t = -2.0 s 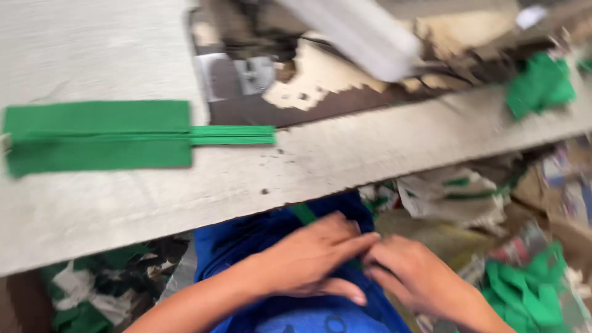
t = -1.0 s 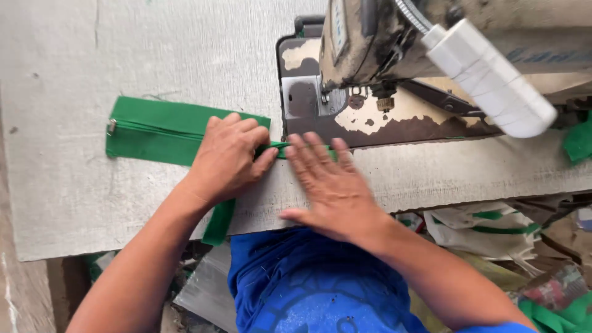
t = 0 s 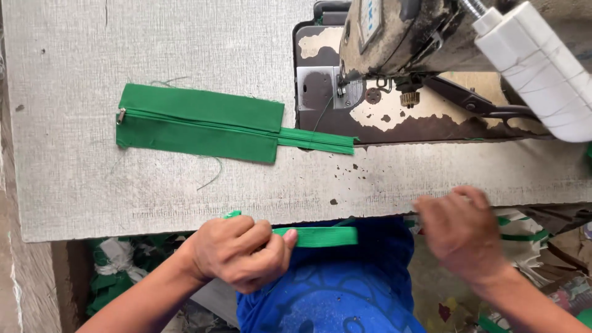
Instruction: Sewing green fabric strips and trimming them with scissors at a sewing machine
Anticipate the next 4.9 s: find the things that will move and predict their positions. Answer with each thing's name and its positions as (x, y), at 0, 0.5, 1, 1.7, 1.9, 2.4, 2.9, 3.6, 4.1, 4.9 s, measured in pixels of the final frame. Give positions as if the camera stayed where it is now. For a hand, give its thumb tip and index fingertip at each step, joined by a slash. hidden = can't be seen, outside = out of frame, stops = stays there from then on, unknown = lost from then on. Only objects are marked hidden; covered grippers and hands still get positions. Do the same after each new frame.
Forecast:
green fabric panel with zipper: (213, 126) (213, 126) (213, 126) (213, 126) (213, 126) (213, 126) (213, 126) (213, 126) (197, 92) (205, 95)
narrow green fabric strip: (296, 237) (292, 147) (243, 194) (242, 194) (241, 195) (239, 197) (242, 191) (240, 197) (244, 182) (249, 179)
large dark metal scissors: (470, 104) (470, 104) (461, 130) (450, 159) (450, 159) (482, 136) (472, 130) stops
left hand: (296, 237)/(279, 243) (293, 153)/(290, 151) (303, 149)/(306, 140) (306, 146)/(303, 146) (306, 147)/(302, 147) (301, 146)/(299, 146) (299, 141)/(299, 140) (296, 139)/(296, 136) (298, 100)/(311, 96) (327, 109)/(327, 113)
right hand: (416, 204)/(421, 205) (346, 154)/(321, 132) (436, 101)/(447, 76) (366, 167)/(387, 157) (362, 162)/(382, 156) (426, 100)/(438, 94) (365, 173)/(363, 151) (348, 190)/(350, 155) (340, 147)/(341, 114) (370, 129)/(383, 119)

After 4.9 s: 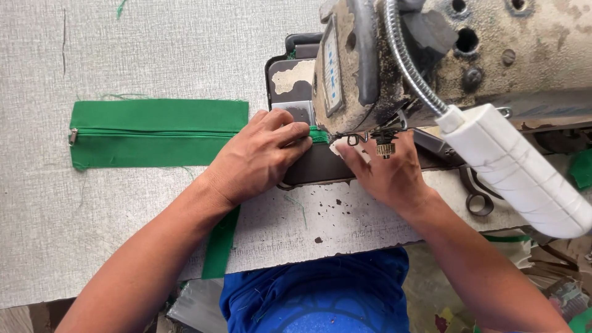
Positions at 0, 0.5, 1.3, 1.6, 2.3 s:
green fabric panel with zipper: (176, 134) (173, 136) (188, 131) (194, 137) (181, 129)
left hand: (303, 146)/(305, 148) (304, 146)/(307, 146) (296, 150)/(311, 136) (303, 154)/(316, 143) (294, 138)/(308, 135)
right hand: (351, 156)/(364, 145) (371, 137)/(384, 135) (548, 149)/(576, 132) (541, 164)/(578, 143) (537, 170)/(583, 148)

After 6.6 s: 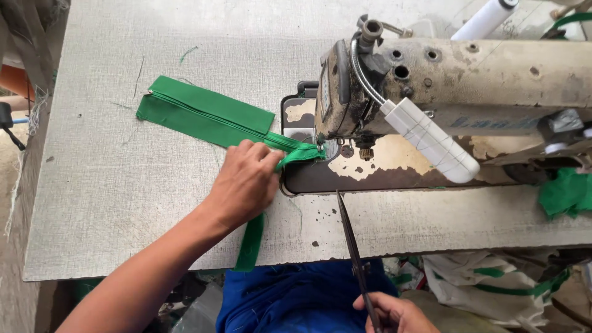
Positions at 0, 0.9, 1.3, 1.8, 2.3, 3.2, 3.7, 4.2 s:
green fabric panel with zipper: (217, 120) (199, 162) (195, 161) (194, 163) (194, 163) (196, 161) (202, 159) (202, 159)
narrow green fabric strip: (256, 222) (246, 204) (243, 199) (235, 200) (231, 202) (234, 201) (223, 225) hidden
large dark metal scissors: (357, 264) (333, 239) (315, 233) (308, 225) (304, 222) (307, 220) (319, 231) (466, 182)
left hand: (282, 173)/(278, 157) (279, 161)/(289, 156) (268, 156)/(275, 157) (269, 161)/(274, 159) (267, 163)/(276, 158) (269, 163)/(276, 160) (267, 171)/(275, 171) unknown
right hand: outside/(353, 306) (339, 295)/(331, 282) (319, 282)/(314, 274) (310, 270)/(309, 264) (302, 264)/(305, 260) (302, 260)/(310, 260) (317, 273)/(326, 272) (444, 214)/(470, 203)

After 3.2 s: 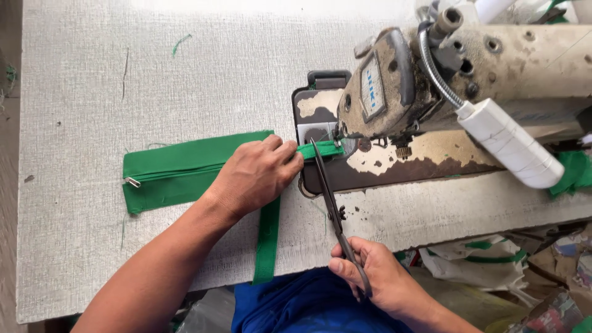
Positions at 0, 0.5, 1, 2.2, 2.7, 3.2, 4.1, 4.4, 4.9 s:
green fabric panel with zipper: (205, 169) (212, 165) (212, 165) (185, 239) (122, 247) (251, 130) (252, 147) (248, 147) (244, 151)
narrow green fabric strip: (270, 216) (278, 251) hidden hidden (406, 321) (406, 321) hidden hidden hidden
large dark metal scissors: (338, 226) (359, 243) (493, 176) (442, 161) stops
left hand: (287, 165)/(293, 162) (293, 177)/(302, 177) unknown
right hand: (330, 265)/(335, 263) (345, 276)/(352, 273) (455, 203)/(478, 190) (289, 207)/(305, 170) (226, 162)/(207, 146) (319, 213)/(315, 207) (330, 263)/(315, 212) (334, 263)/(311, 234) (321, 260)/(320, 249)

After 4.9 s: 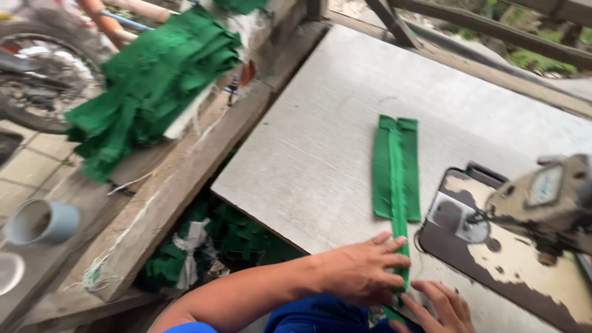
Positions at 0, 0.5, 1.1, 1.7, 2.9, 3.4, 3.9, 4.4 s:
green fabric panel with zipper: (397, 179) (399, 183) (398, 185) (399, 184) (397, 189) (396, 191) stops
left hand: (395, 301)/(393, 286) (391, 296)/(391, 288) (397, 286)/(403, 283) (398, 290)/(398, 287) (392, 288)/(384, 288) (390, 284)/(381, 286) (391, 283)/(381, 285) (383, 275)/(392, 270)
right hand: (395, 306)/(401, 295) (401, 308)/(397, 299) (406, 291)/(406, 287) (405, 295)/(402, 289) (407, 292)/(408, 295) (401, 289)/(411, 294) (414, 291)/(414, 290) (383, 303)/(387, 293)

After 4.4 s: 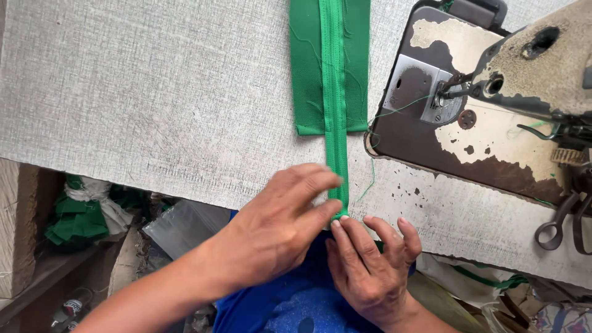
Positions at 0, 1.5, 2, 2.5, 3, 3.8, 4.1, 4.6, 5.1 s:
green fabric panel with zipper: (333, 74) (284, 92) (291, 112) (279, 103) (267, 99) (284, 95) (284, 88) (283, 86) (278, 84)
left hand: (326, 220)/(338, 206) (406, 155)/(390, 152) (419, 134)/(405, 145) (427, 141)/(415, 140) (418, 134)/(410, 133) (412, 146)/(436, 126) (419, 133)/(438, 115) (421, 133)/(434, 112) (423, 131)/(428, 115)
right hand: (331, 238)/(335, 225) (441, 236)/(443, 219) (415, 211)/(432, 178) (408, 198)/(430, 156) (404, 195)/(427, 152) (407, 185)/(437, 134) (409, 177)/(438, 124) (411, 175)/(441, 122) (405, 177)/(441, 121)

